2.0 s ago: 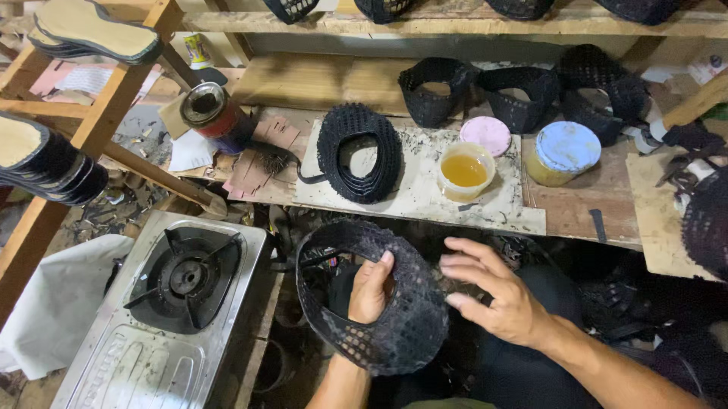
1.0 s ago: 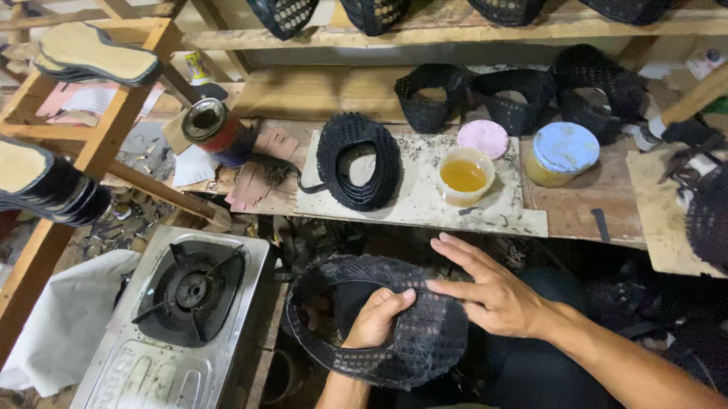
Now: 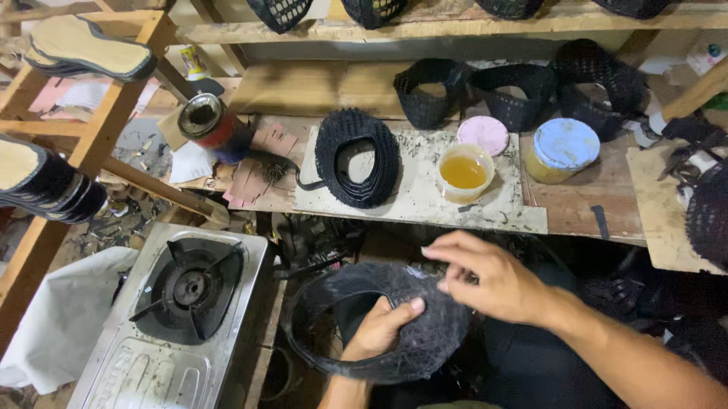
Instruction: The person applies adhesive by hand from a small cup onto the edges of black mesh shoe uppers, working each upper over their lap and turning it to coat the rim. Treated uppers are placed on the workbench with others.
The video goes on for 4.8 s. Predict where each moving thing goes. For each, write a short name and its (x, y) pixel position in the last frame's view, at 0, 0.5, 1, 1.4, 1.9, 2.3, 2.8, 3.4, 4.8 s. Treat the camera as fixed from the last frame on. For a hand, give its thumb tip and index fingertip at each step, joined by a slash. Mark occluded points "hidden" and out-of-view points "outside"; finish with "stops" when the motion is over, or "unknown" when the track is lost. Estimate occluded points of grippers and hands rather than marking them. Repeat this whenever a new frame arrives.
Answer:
black mesh shoe upper: (400, 329) (391, 329) (423, 333) (411, 327) (404, 326) (387, 324) (402, 319) (401, 320) (396, 305)
left hand: (418, 299)/(430, 296) (405, 302)/(423, 289) (436, 311)/(455, 294) (421, 299)/(443, 284) (410, 292)/(429, 280) (390, 284)/(407, 273) (404, 282)/(421, 268) (398, 285)/(408, 275) (397, 272)/(418, 262)
right hand: (451, 288)/(432, 261) (460, 200)/(469, 188) (493, 288)/(465, 273) (483, 293)/(458, 274) (487, 246)/(468, 228) (464, 184)/(478, 179) (468, 276)/(446, 254) (473, 234)/(451, 218) (474, 285)/(455, 275)

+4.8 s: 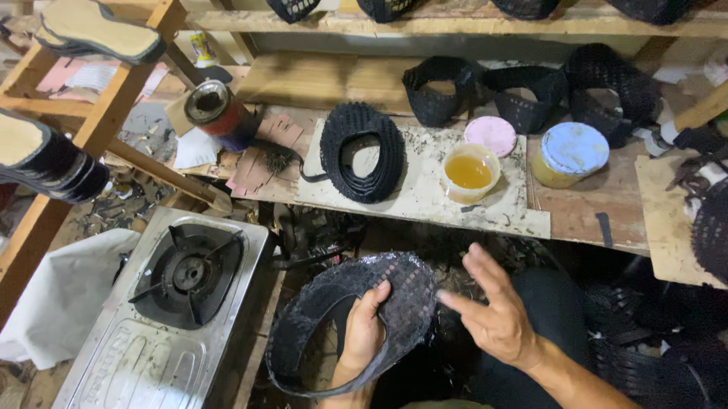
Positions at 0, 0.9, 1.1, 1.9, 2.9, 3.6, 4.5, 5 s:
black mesh shoe upper: (381, 318) (374, 285) (377, 276) (396, 77) (385, 93) stops
stack of black mesh uppers: (362, 153) (362, 153) (362, 153) (362, 153) (351, 174) stops
left hand: (386, 284)/(408, 275) (330, 253)/(365, 265) (339, 245)/(368, 253) (333, 299)/(335, 289) (376, 222)/(362, 193) (365, 279)/(411, 244) (374, 277)/(381, 272) (423, 296)/(414, 267)
right hand: (462, 302)/(443, 291) (414, 385)/(431, 295) (412, 355)/(442, 279) (403, 97)/(447, 53) (466, 318)/(464, 292) (471, 293)/(484, 257) (522, 280)/(536, 228) (501, 294)/(532, 231)

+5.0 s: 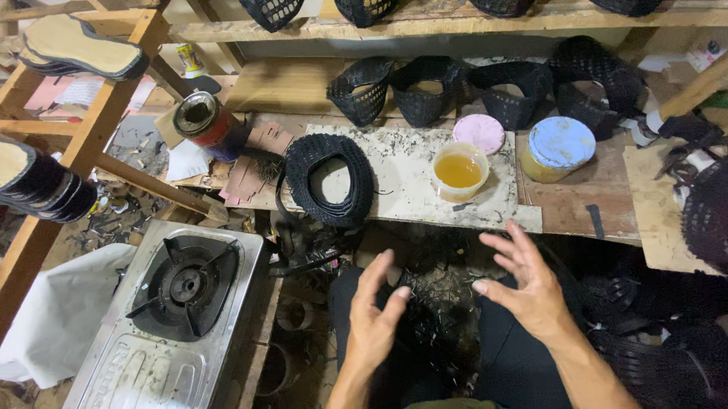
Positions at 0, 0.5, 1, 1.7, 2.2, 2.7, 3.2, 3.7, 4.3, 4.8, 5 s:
black mesh shoe upper: hidden hidden hidden hidden (326, 173) (312, 296) (355, 332) (386, 302) (385, 304) (370, 289) (384, 292)
left hand: (402, 293)/(392, 264) (459, 286)/(459, 264) (291, 288)/(283, 275) (307, 266)/(295, 247) (348, 231)/(346, 225) (343, 294)/(326, 285) (362, 297)/(359, 303) (397, 273)/(384, 295) (403, 279)/(395, 298) (382, 265)/(388, 277) (393, 265)/(400, 270)
right hand: (480, 287)/(510, 223) (451, 317)/(466, 245) (497, 282)/(524, 229) (460, 290)/(468, 248) (468, 293)/(472, 258) (473, 224)/(478, 202) (454, 195)/(471, 191) (441, 304)/(423, 273) (456, 288)/(428, 275) (446, 293)/(420, 284) (426, 303)/(412, 249)

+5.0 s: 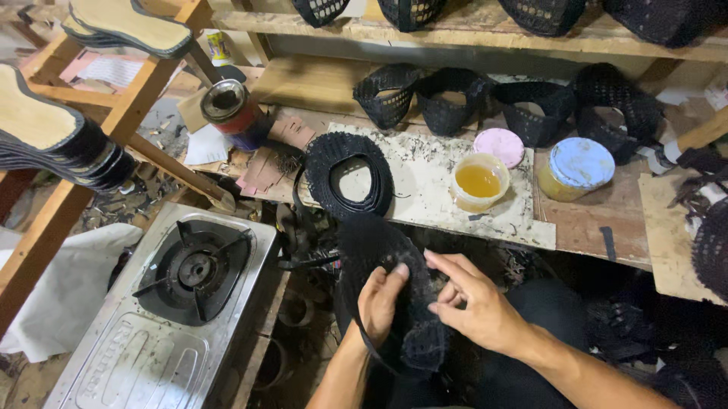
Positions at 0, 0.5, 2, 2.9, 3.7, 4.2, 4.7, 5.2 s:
black mesh shoe upper: (392, 295) (375, 302) (399, 292) (389, 288) (391, 282) (388, 320) (414, 321) (395, 315)
left hand: (403, 269)/(409, 275) (389, 291)/(396, 294) (414, 269)/(418, 264) (400, 284)/(407, 280) (403, 282)/(413, 286) (393, 286)/(394, 279) (415, 287)/(420, 279) (387, 276)/(392, 273)
right hand: (436, 308)/(426, 255) (460, 217)/(472, 187) (444, 313)/(438, 266) (457, 295)/(445, 274) (465, 293)/(445, 290) (470, 211)/(482, 199) (463, 308)/(435, 287) (469, 233)/(457, 220)

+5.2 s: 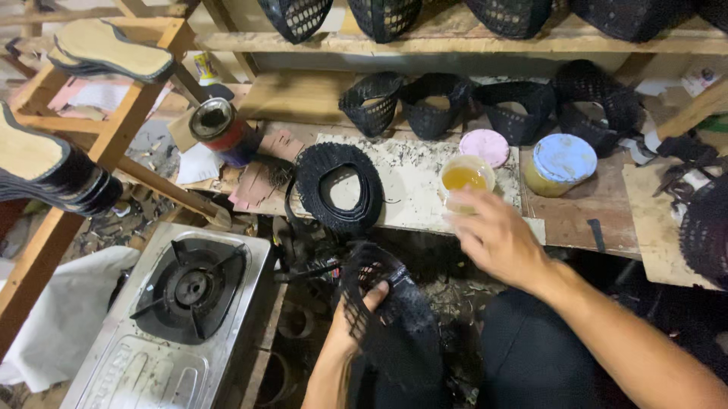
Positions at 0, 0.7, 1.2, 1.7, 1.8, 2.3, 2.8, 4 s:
black mesh shoe upper: (392, 318) (403, 322) (413, 322) (407, 322) (401, 330) (380, 323) (407, 322) (378, 327)
left hand: (383, 280)/(387, 277) (396, 275)/(407, 272) (407, 279)/(417, 272) (388, 262)/(399, 256) (391, 264)/(401, 262) (373, 262)/(379, 260) (407, 263)/(412, 259) (377, 274)/(386, 276)
right hand: (459, 232)/(446, 220) (451, 300)/(436, 278) (460, 298)/(436, 285) (432, 302)/(426, 256) (436, 273)/(433, 238) (455, 205)/(465, 202) (447, 280)/(427, 258) (440, 215)/(451, 180)

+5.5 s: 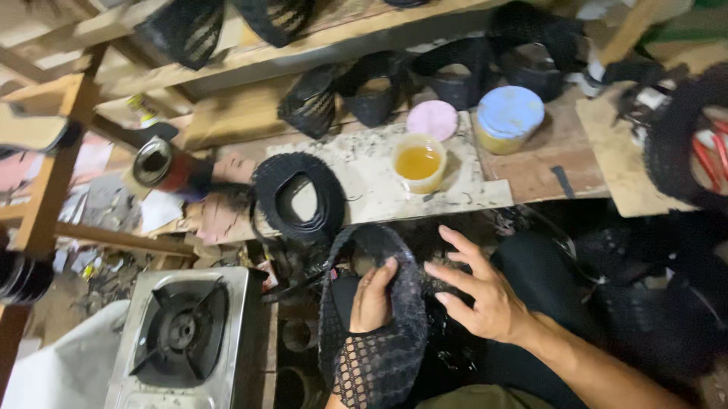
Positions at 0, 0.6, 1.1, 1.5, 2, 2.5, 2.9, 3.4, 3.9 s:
black mesh shoe upper: (378, 318) (376, 322) (374, 319) (381, 322) (364, 323) (381, 317) (367, 318) (358, 312) (368, 323)
left hand: (389, 262)/(402, 259) (387, 261)/(403, 262) (371, 258)/(385, 254) (390, 282)/(388, 299) (374, 285)/(382, 290) (397, 277)/(401, 290) (379, 273)/(391, 270) (343, 263)/(357, 246) (389, 295)/(404, 300)
right hand: (443, 298)/(427, 269) (446, 279)/(421, 270) (434, 287)/(407, 278) (412, 261)/(400, 234) (419, 191)/(433, 183) (435, 282)/(405, 267) (434, 287)/(402, 284) (411, 297)/(392, 254) (414, 187)/(414, 160)

